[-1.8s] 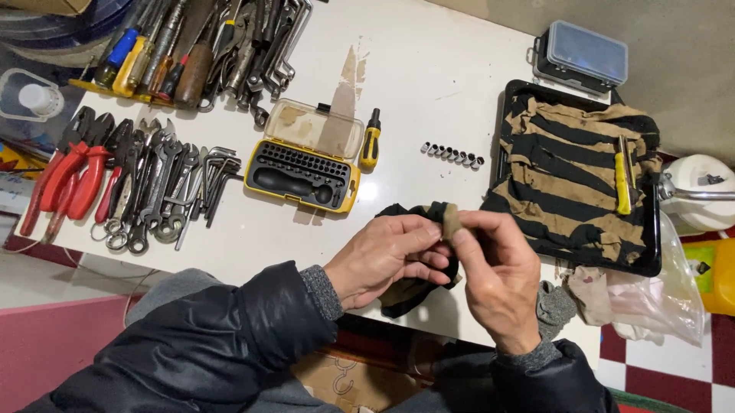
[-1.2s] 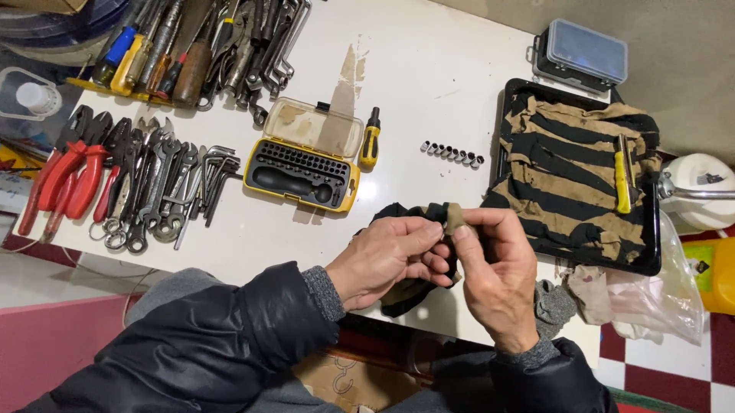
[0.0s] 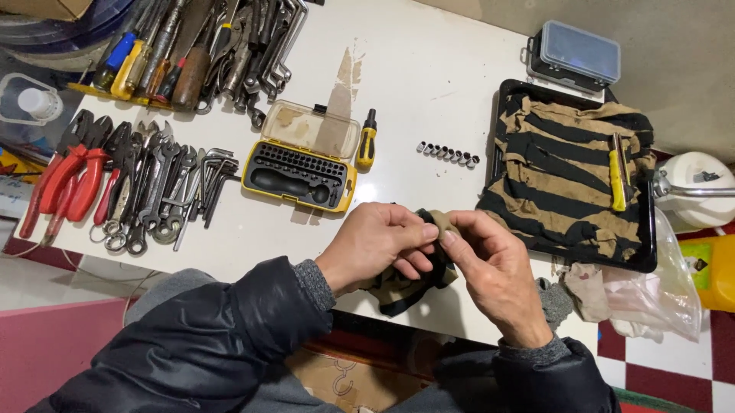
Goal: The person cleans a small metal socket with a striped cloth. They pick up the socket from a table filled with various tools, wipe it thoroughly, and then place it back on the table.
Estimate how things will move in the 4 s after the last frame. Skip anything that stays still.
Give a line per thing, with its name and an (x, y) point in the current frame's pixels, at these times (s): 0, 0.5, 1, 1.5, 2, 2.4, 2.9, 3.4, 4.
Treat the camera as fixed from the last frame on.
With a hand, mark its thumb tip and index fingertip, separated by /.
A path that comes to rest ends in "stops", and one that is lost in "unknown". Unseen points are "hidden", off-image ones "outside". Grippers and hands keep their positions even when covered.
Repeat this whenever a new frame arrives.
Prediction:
left hand: (437, 231)/(433, 240) (431, 233)/(432, 226) (429, 233)/(430, 230) (426, 247)/(423, 252) (425, 219)/(423, 225) (429, 223)/(425, 227) (434, 241)/(424, 245) (433, 250)/(438, 257) (432, 237)/(424, 243)
right hand: (444, 235)/(435, 226) (443, 237)/(438, 232) (439, 241)/(431, 242) (439, 253)/(435, 256) (461, 228)/(449, 229) (444, 238)/(434, 222) (445, 254)/(441, 250) (441, 258)/(442, 251) (442, 254)/(442, 242)

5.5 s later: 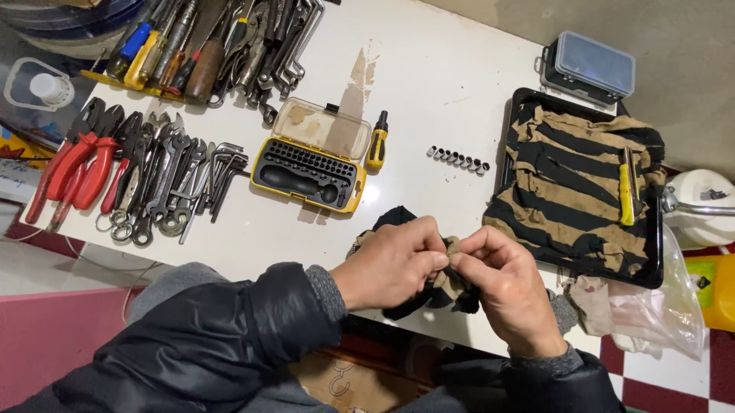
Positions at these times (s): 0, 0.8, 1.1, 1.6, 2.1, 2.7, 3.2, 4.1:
small metal socket: hidden hidden hidden (436, 225) hidden hidden (444, 238) hidden
left hand: (444, 256)/(436, 263) (442, 245)/(434, 252) (446, 252)/(438, 254) (434, 217)/(449, 221) (449, 236)/(448, 247) (447, 242)/(440, 245) (443, 229)/(440, 234) (442, 240)/(436, 244)
right hand: (451, 259)/(456, 259) (453, 258)/(455, 257) (455, 257)/(461, 251) (477, 237)/(479, 226) (461, 242)/(459, 227) (460, 245)/(459, 237) (459, 244)/(452, 223) (453, 257)/(448, 254)

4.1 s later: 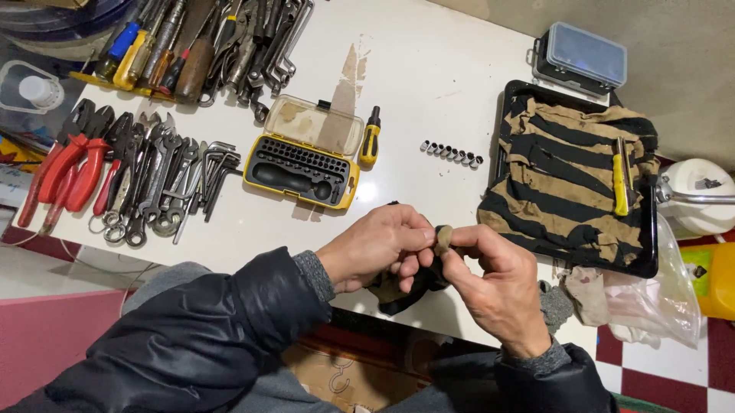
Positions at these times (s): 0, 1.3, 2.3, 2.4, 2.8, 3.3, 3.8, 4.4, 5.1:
left hand: (434, 234)/(428, 238) (438, 221)/(430, 242) (438, 226)/(434, 238) (437, 225)/(434, 230) (432, 216)/(432, 218) (444, 238)/(443, 237) (435, 219)/(429, 233) (437, 241)/(433, 247) (439, 235)/(437, 239)
right hand: (446, 252)/(440, 249) (454, 239)/(449, 228) (450, 239)/(445, 230) (453, 238)/(447, 227) (454, 236)/(447, 214) (451, 244)/(451, 233) (448, 240)/(443, 232) (445, 249)/(448, 245) (447, 247)/(449, 248)

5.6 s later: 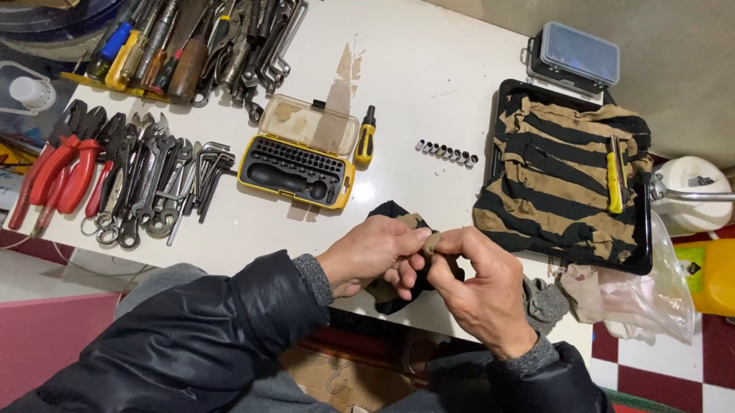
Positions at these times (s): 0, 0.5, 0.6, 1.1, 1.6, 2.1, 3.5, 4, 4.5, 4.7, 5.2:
small metal socket: hidden (434, 229) (424, 220) (433, 225) (431, 221) (436, 227) (428, 251) (429, 254) (430, 256) (428, 256) (423, 255)
black and tan striped cloth: (420, 268) (430, 266) (432, 258) (430, 266) (427, 261) (422, 268) (421, 272) (430, 279) (423, 277) (430, 280) (414, 269)
left hand: (432, 232)/(423, 261) (432, 226)/(427, 229) (423, 213)/(425, 217) (432, 218)/(434, 228) (429, 214)/(426, 219) (432, 226)/(435, 226) (434, 239)/(417, 256) (441, 248)/(433, 257) (432, 243)/(422, 258) (439, 246)/(430, 258) (426, 241)/(417, 261)
right hand: (440, 253)/(438, 261) (451, 237)/(450, 222) (463, 228)/(460, 208) (447, 238)/(445, 215) (454, 235)/(451, 219) (446, 241)/(442, 230) (435, 264)/(429, 254) (449, 267)/(448, 261) (436, 266)/(433, 260) (446, 264)/(444, 260) (439, 266)/(429, 260)

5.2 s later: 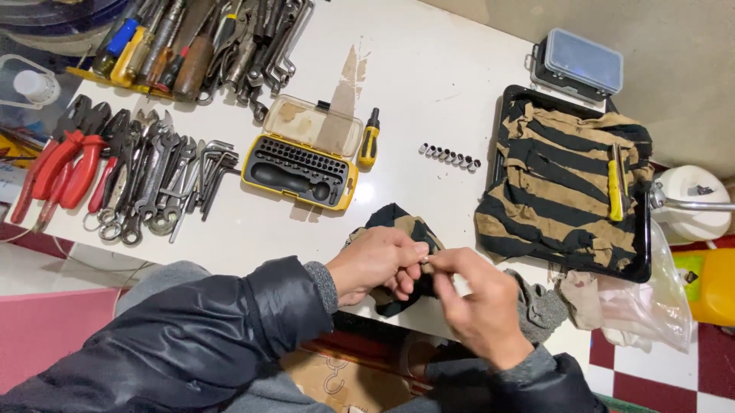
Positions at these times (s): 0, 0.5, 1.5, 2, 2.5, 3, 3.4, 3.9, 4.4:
left hand: (428, 246)/(419, 266) (430, 243)/(418, 257) (423, 250)/(424, 258) (424, 248)/(418, 258) (422, 245)/(419, 254) (424, 246)/(418, 255) (423, 243)/(413, 257) (424, 218)/(421, 245) (425, 219)/(413, 245)
right hand: (441, 271)/(431, 265) (433, 267)/(432, 265) (433, 261)/(436, 257) (432, 260)/(428, 260) (429, 258)/(424, 248) (435, 259)/(429, 254) (426, 261)/(423, 262) (454, 238)/(456, 214) (430, 248)/(427, 238)

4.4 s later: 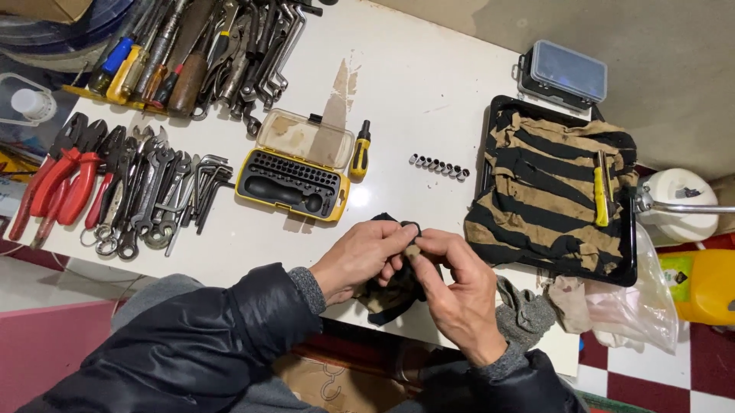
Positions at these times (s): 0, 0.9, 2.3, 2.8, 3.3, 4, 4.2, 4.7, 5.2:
black and tan striped cloth: (400, 282) (416, 276) (410, 284) (411, 283) (410, 283) (408, 282) (409, 282) (412, 281) (415, 280)
left hand: (415, 227)/(403, 253) (422, 233)/(412, 256) (422, 258)/(415, 260) (416, 254)/(413, 253) (415, 250)/(412, 251) (413, 237)/(410, 239) (413, 245)/(413, 245) (415, 245)/(412, 249) (417, 251)/(416, 251)
right hand: (419, 256)/(416, 247) (436, 251)/(442, 237) (430, 245)/(429, 238) (426, 250)/(421, 242) (423, 253)/(421, 241) (427, 251)/(417, 235) (424, 255)/(420, 243) (421, 254)/(418, 244) (427, 254)/(427, 238)

